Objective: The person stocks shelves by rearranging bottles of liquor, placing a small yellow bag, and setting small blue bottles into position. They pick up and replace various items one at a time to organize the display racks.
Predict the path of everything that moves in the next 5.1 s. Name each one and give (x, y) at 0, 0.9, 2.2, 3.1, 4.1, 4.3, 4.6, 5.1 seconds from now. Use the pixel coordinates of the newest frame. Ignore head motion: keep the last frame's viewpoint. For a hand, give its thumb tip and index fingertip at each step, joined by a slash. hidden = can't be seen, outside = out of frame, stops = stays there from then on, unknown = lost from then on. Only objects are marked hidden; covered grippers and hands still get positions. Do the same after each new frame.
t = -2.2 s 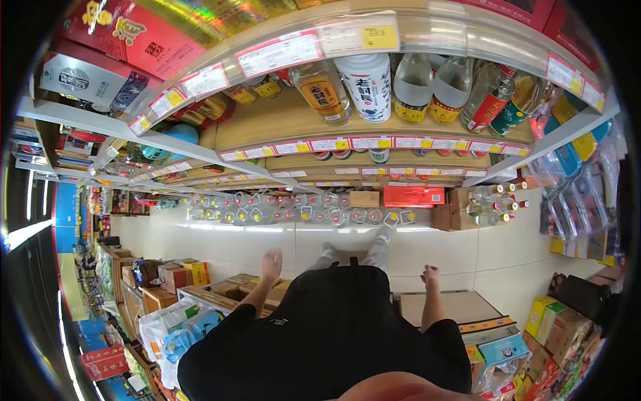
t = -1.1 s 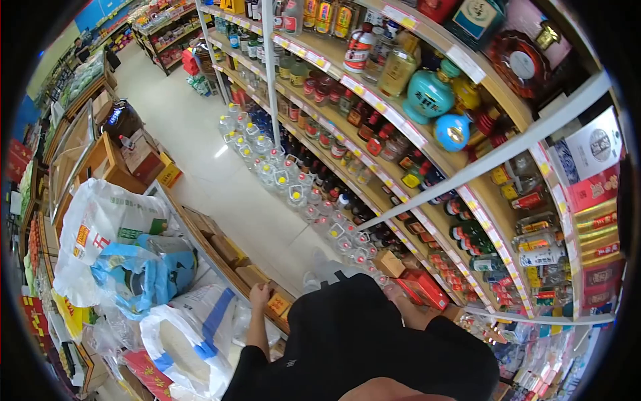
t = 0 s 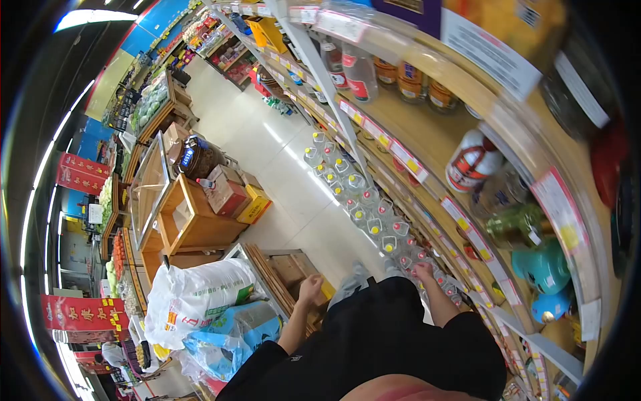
clear liquor bottle with gold cap: hidden (306, 56) (300, 56) (267, 208) (325, 231) (319, 233) (303, 232) (281, 228)
clear liquor bottle with gold cap: hidden (312, 33) (312, 33) (312, 33) (302, 38) (300, 39) (290, 38) (271, 62)
left hand: (321, 278)/(319, 276) (258, 216)/(260, 215) (248, 167)/(250, 169) (272, 142)/(273, 143) (322, 25)/(320, 17) (306, 29)/(300, 25) (295, 35)/(291, 33) (261, 61)/(262, 69)
right hand: (414, 266)/(413, 264) (302, 134)/(308, 133) (266, 29)/(271, 37) (261, 196)/(253, 201) (314, 208)/(314, 218) (306, 208)/(305, 218) (290, 203)/(286, 213) (267, 206)/(262, 216)

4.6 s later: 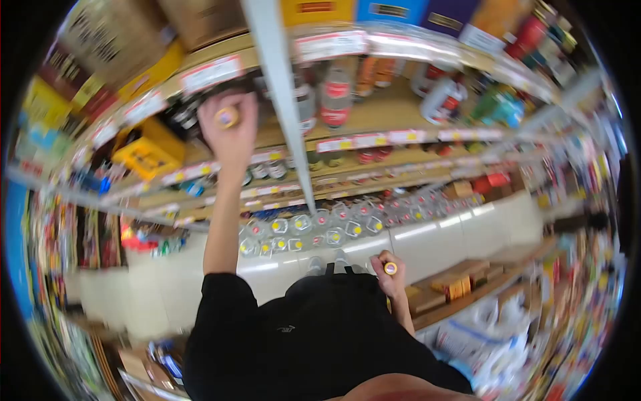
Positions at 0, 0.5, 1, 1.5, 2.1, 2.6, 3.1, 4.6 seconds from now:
clear liquor bottle with gold cap: (388, 267) (367, 288) (396, 271) (463, 280) (504, 257) (533, 213) (531, 203) (543, 124)
clear liquor bottle with gold cap: (232, 112) (257, 146) (389, 197) (547, 199) (550, 172) (563, 145) (550, 116) (542, 108)
left hand: (249, 99)/(243, 99) (260, 149)/(262, 161) (423, 210)/(406, 219) (557, 223)/(552, 220) (566, 193)/(562, 194) (575, 151)/(571, 153) (558, 104)/(558, 102) (549, 135)/(545, 122)
right hand: (372, 259)/(379, 268) (363, 285)/(367, 296) (416, 279)/(417, 285) (492, 277)/(490, 283) (526, 243)/(524, 250) (555, 201)/(554, 206) (555, 186)/(555, 192) (573, 124)/(573, 130)

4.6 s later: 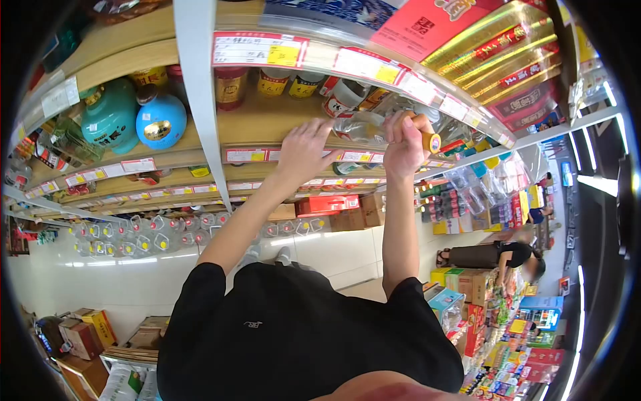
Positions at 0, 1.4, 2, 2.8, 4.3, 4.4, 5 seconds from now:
clear liquor bottle with gold cap: (373, 129) (322, 105) (287, 81) (299, 85) hidden hidden hidden
left hand: (341, 150)/(331, 121) (362, 144)/(347, 120) (359, 146)/(344, 124) (242, 331)/(230, 330) (167, 349)/(169, 348) (171, 349)/(174, 347) (104, 341)/(108, 341)
right hand: (408, 120)/(409, 137) (417, 97)/(421, 88) (333, 250)/(334, 242) (336, 300)/(335, 301) (152, 273)/(156, 273) (132, 273)/(135, 272) (89, 261)/(92, 261)

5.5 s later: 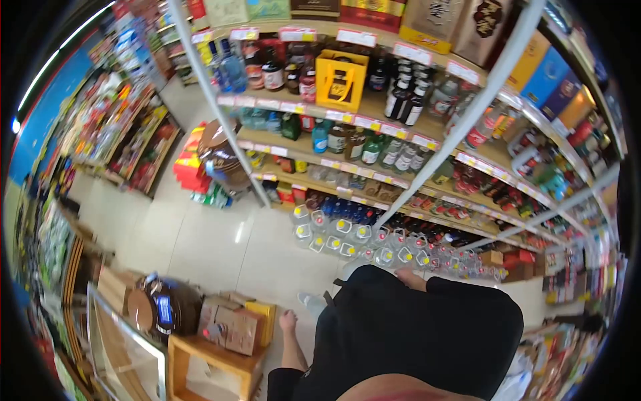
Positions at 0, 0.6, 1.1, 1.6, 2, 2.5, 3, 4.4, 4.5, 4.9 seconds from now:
bunch of small dark bottles with white labels: (405, 102) (405, 102) (405, 98) (391, 93) (392, 94) (387, 95) (380, 120) (498, 314) (506, 320) (515, 349)
left hand: (289, 309)/(293, 310) (279, 295)/(276, 299) (393, 121)/(391, 100) (402, 89)/(400, 81) (402, 88)/(401, 85) (400, 92)/(399, 87) (405, 105)/(396, 108) (513, 312)/(509, 310) (519, 317)/(515, 316) (528, 346)/(527, 344)
right hand: (393, 271)/(391, 273) (391, 224)/(388, 229) (415, 99)/(430, 91) (408, 93)/(415, 90) (409, 91)/(414, 86) (409, 101)/(412, 98) (394, 121)/(402, 106) (501, 316)/(500, 319) (509, 323)/(507, 326) (522, 346)/(519, 349)

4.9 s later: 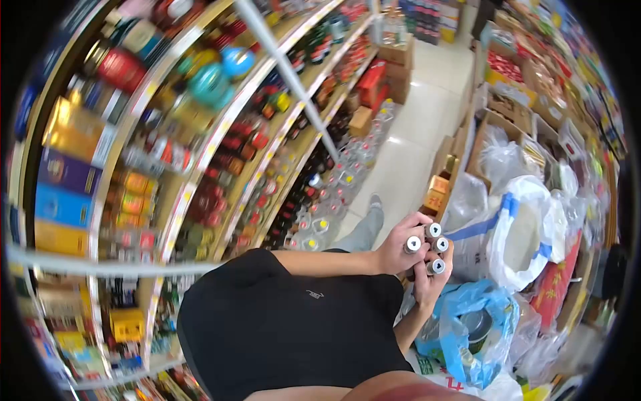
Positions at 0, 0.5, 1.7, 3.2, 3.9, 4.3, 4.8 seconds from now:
bunch of small dark bottles with white labels: (427, 248) (437, 91) (284, 5) (273, 11) (280, 13) stops
left hand: (426, 245)/(420, 247) (433, 76)/(430, 78) outside (288, 9)/(267, 11) (295, 19)/(275, 17) (295, 19)/(271, 19) (390, 28)/(385, 26)
right hand: (419, 255)/(422, 258) (432, 89)/(436, 92) outside (277, 0)/outside (316, 5)/outside (399, 71)/(391, 73) (379, 117)/(372, 123)

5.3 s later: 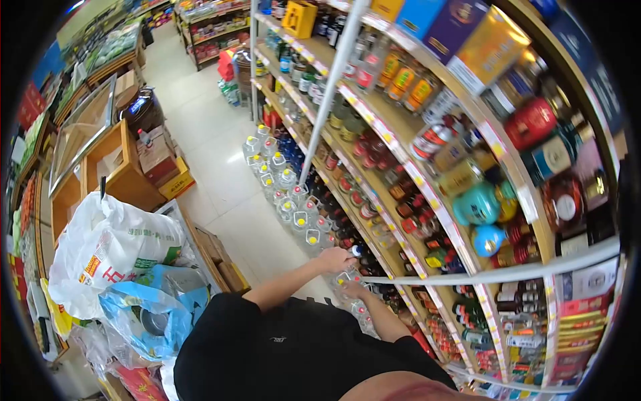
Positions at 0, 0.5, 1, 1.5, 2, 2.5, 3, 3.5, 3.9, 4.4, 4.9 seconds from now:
small yellow gift bag: (298, 18) (298, 18) (298, 18) (298, 16) (296, 15) (261, 31) (286, 100) (321, 290) (431, 352) (520, 315) (521, 293)
left hand: (355, 261)/(348, 262) (215, 193)/(203, 186) (215, 201)/(214, 207) (196, 113)/(194, 115) (218, 113)/(218, 116) (243, 48)/(260, 43) (263, 116)/(286, 111) (300, 269)/(333, 282) (416, 335)/(440, 337) (482, 303)/(497, 291) (500, 296)/(516, 264)
right hand: (338, 292)/(339, 282) (347, 233)/(350, 235) (293, 33)/(302, 32) (295, 25)/(313, 22) (293, 27)/(312, 18) (254, 35)/(278, 30) (266, 117)/(300, 118) (292, 287)/(319, 315) (407, 351)/(417, 372) (501, 322)/(511, 332) (509, 297)/(521, 299)

